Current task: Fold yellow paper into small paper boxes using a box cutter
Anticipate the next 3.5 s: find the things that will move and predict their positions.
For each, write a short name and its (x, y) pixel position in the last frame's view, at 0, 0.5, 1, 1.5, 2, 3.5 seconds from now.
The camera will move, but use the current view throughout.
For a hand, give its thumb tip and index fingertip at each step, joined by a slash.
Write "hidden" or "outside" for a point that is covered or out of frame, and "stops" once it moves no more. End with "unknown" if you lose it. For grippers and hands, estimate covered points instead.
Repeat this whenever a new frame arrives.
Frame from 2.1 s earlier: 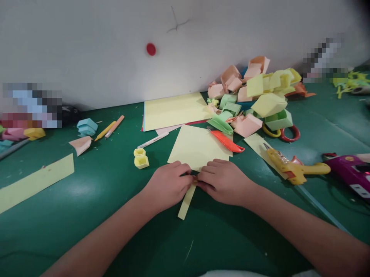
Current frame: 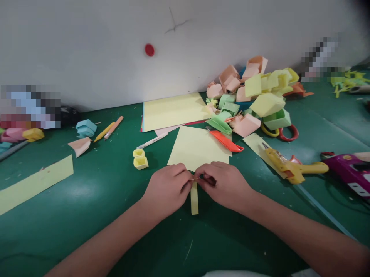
narrow yellow paper strip: (194, 196) (191, 165) (191, 168) (189, 167) (189, 170) (197, 170)
left hand: (190, 177)/(190, 183) (190, 181)/(189, 184) (193, 184)/(193, 185) (189, 180)/(189, 179) (188, 183)/(191, 180) (190, 173)/(194, 170)
right hand: (200, 178)/(197, 178) (202, 179)/(202, 183) (202, 182)/(203, 185) (199, 178)/(197, 178) (197, 176)/(193, 178) (202, 169)/(190, 166)

